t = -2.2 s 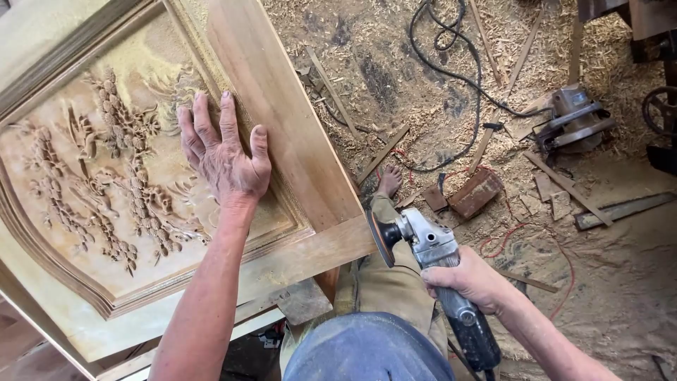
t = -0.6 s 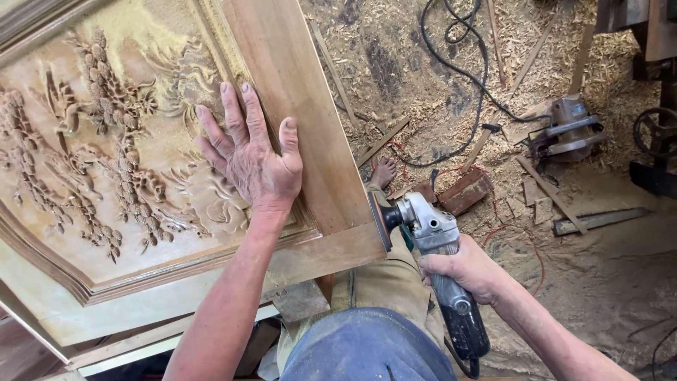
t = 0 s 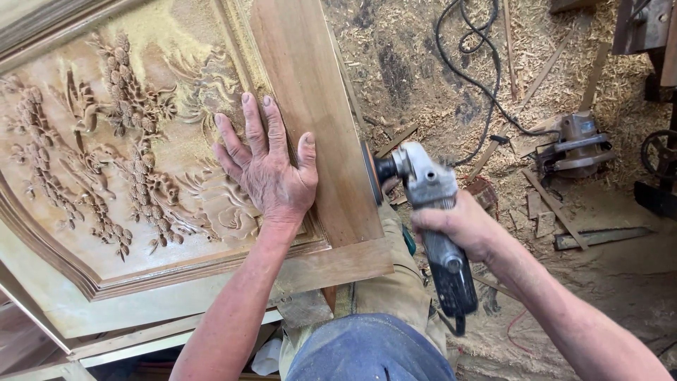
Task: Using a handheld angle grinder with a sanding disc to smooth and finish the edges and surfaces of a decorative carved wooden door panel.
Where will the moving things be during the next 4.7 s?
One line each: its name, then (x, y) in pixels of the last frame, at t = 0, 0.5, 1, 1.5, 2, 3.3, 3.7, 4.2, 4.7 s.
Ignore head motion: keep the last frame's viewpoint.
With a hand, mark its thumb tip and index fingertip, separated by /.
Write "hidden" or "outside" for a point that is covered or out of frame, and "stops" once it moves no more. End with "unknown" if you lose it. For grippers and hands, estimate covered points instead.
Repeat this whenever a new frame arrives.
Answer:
angle grinder with sanding disc: (436, 218) (441, 231) (452, 289) (446, 289) (433, 224) (424, 162) (411, 101) (394, 27) outside
left hand: (310, 133)/(269, 99) (309, 132)/(269, 99) (307, 133)/(266, 100) (306, 135)/(267, 100) (311, 143)/(272, 108) (310, 144)/(275, 112) (312, 143)/(277, 111) (311, 141)/(279, 111) (310, 141)/(272, 106)
right hand: (413, 221)/(414, 211) (416, 235)/(422, 228) (432, 292)/(434, 291) (424, 288)/(430, 294) (404, 224)/(412, 229) (398, 168)/(401, 160) (387, 105)/(389, 104) (370, 29)/(371, 20) outside

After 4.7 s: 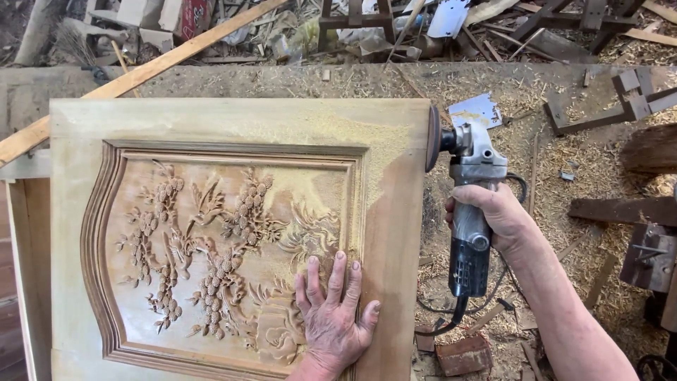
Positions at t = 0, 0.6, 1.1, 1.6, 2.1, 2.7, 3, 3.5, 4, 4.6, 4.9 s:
angle grinder with sanding disc: (473, 201) (476, 215) (480, 268) (470, 227) (471, 211) (472, 200) (472, 193) (474, 188) (474, 206) (476, 279) (461, 354)
left hand: (378, 302)/(358, 263) (378, 300)/(357, 263) (367, 266)/(358, 242) (380, 116)/(357, 102) (383, 118)/(359, 107) (388, 118)/(361, 107) (388, 118)/(362, 106) (386, 118)/(362, 105) (385, 119)/(362, 103) (381, 114)/(356, 102) (386, 107)/(357, 103)
right hand: (455, 195)/(456, 189) (456, 209)/(457, 202) (461, 260)/(459, 255) (447, 215)/(451, 220) (446, 202)/(450, 208) (448, 193)/(451, 199) (449, 186)/(453, 191) (452, 181)/(455, 183) (448, 194)/(453, 197) (447, 272)/(451, 274) (447, 348)/(440, 331)

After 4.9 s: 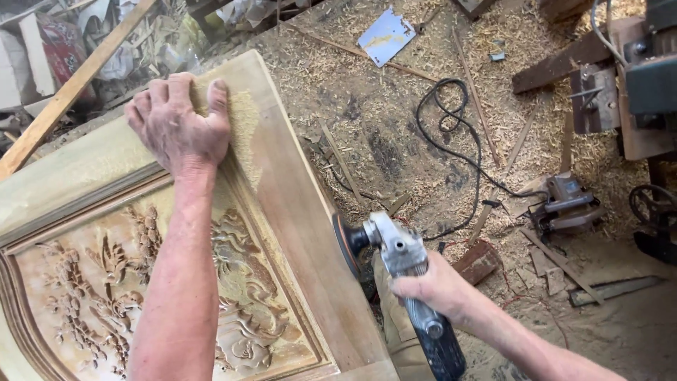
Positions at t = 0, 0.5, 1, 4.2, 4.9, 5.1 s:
angle grinder with sanding disc: (411, 286) (415, 295) (378, 201) outside outside outside
left hand: (218, 81)/(195, 89) (216, 83)/(194, 89) (227, 89)/(197, 86) (226, 127)/(210, 105) (342, 320)/(309, 286) (341, 319)/(308, 284)
right hand: (394, 287)/(388, 272) (394, 298)/(394, 288) (351, 202)/(359, 201) outside outside outside

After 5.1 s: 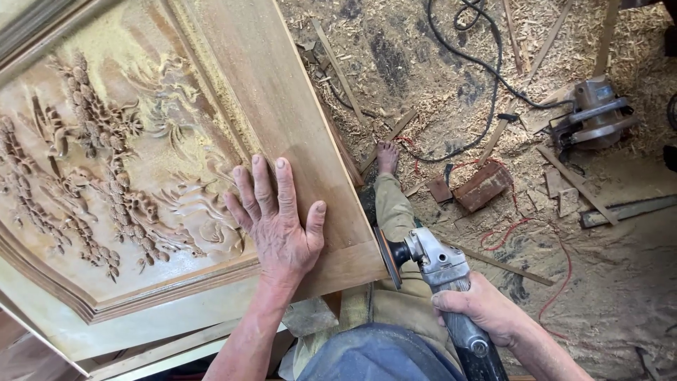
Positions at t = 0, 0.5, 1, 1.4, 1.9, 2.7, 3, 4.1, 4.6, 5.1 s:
angle grinder with sanding disc: (455, 302) (434, 322) (431, 319) (443, 314) (452, 299) (452, 299) (447, 287) (446, 307) (440, 309) (442, 304)
right hand: (434, 304)/(441, 301) (413, 317)/(419, 310) (412, 313)/(416, 310) (423, 311)/(427, 304) (430, 300)/(435, 297) (429, 304)/(434, 300) (423, 288)/(429, 287) (431, 312)/(433, 302) (419, 314)/(421, 302) (422, 307)/(426, 299)

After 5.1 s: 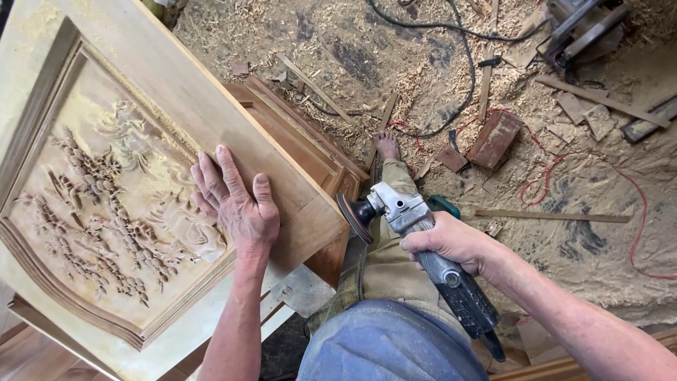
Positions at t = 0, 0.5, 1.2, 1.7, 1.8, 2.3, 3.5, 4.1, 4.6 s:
angle grinder with sanding disc: (425, 243) (421, 234) (423, 237) (434, 241) (427, 243) (421, 236) (387, 178) (356, 164) (277, 74)
left hand: (265, 175)/(222, 149) (265, 175)/(223, 149) (265, 178)/(223, 151) (262, 178)/(224, 151) (262, 178)/(224, 150) (264, 176)/(222, 149) (176, 115)/(139, 96) (164, 77)/(111, 69) (176, 79)/(122, 70)
right hand: (404, 252)/(410, 245) (402, 242)/(407, 233) (403, 245)/(410, 235) (413, 246)/(422, 242) (409, 250)/(418, 246) (402, 243)/(409, 237) (362, 191)/(375, 187) (338, 174)/(341, 172) (256, 90)/(266, 89)

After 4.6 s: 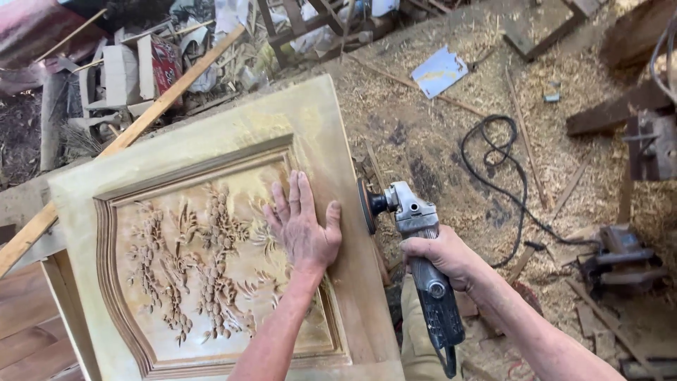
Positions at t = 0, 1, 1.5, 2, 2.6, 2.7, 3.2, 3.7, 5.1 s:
angle grinder with sanding disc: (422, 251) (405, 123) (401, 133) (412, 177) (436, 290) (441, 317) outside outside (406, 186)
left hand: (339, 203)/(303, 175) (340, 204)/(303, 176) (342, 207)/(306, 177) (342, 206)/(306, 176) (340, 202)/(304, 173) (339, 202)/(304, 173) (336, 196)/(310, 170) (335, 196)/(310, 173) (338, 205)/(321, 179)
right hand: (400, 253)/(405, 253) (387, 127)/(386, 121) (379, 135)/(381, 134) (389, 176)/(393, 176) (411, 289)/(416, 294) (416, 317)/(422, 321) outside outside (380, 184)/(389, 186)

